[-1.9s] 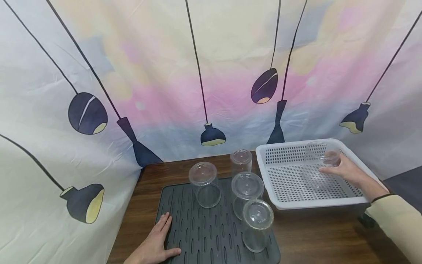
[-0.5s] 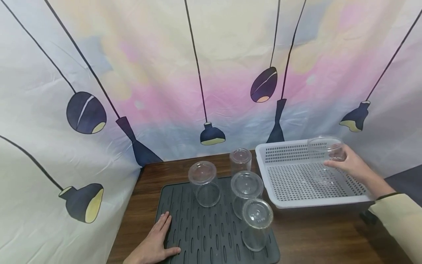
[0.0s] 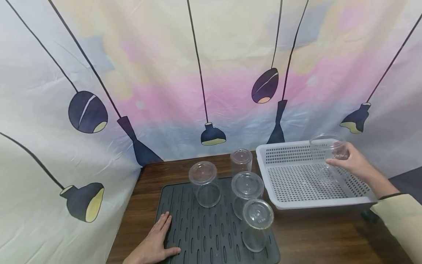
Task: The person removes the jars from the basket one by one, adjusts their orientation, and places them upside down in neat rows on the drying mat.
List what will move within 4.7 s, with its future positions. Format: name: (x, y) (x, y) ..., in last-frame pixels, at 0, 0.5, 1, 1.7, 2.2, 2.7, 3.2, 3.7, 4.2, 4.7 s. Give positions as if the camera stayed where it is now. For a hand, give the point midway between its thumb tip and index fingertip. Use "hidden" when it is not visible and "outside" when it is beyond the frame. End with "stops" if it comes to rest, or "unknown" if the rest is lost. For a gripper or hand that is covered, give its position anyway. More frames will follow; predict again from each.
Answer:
large clear plastic jar: (326, 159) (328, 157) (327, 155) (325, 151) (321, 149) (316, 146) (311, 145) (307, 143) (305, 142) (303, 141)
right hand: (327, 153) (328, 150) (326, 148) (322, 146) (318, 146) (313, 140) (309, 137) (304, 138) (302, 138) (300, 138)

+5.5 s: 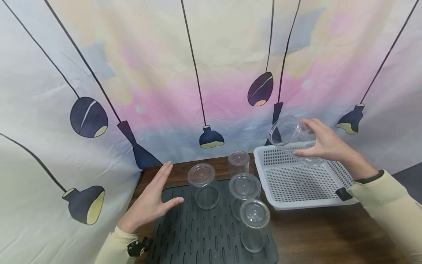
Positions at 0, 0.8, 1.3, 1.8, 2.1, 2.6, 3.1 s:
large clear plastic jar: (295, 140) (292, 139) (287, 137) (283, 139) (280, 140) (275, 141) hidden
left hand: (173, 181) (186, 167) unknown
right hand: (292, 137) (289, 136) (284, 136) (279, 139) (276, 140) (272, 141) unknown

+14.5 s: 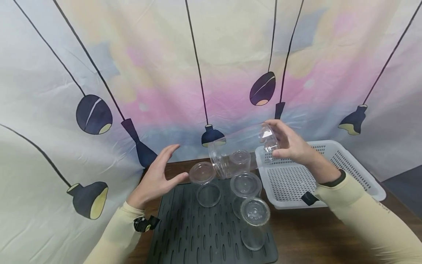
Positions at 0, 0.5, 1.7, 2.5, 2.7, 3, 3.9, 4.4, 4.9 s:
large clear plastic jar: (242, 151) (239, 156) (237, 161) (236, 162) (234, 161) (230, 163) (215, 169) (208, 174) (204, 179)
left hand: (179, 159) (162, 167) (158, 209) (158, 228) (158, 231) (160, 232) unknown
right hand: (261, 140) (258, 141) (258, 145) (255, 145) (253, 146) (247, 146) (229, 151) (219, 156) (211, 164)

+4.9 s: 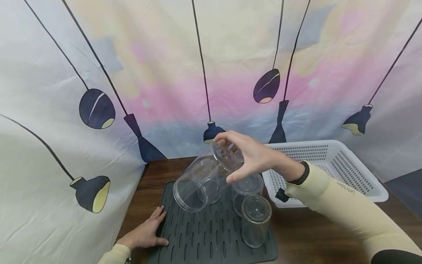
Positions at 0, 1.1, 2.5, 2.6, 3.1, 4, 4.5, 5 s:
large clear plastic jar: (206, 176) (203, 191) (199, 192) (198, 193) (196, 195) (203, 203) (203, 205) (203, 208)
right hand: (214, 161) (201, 178) (191, 181) (189, 181) (185, 186) (191, 197) (193, 200) (193, 202)

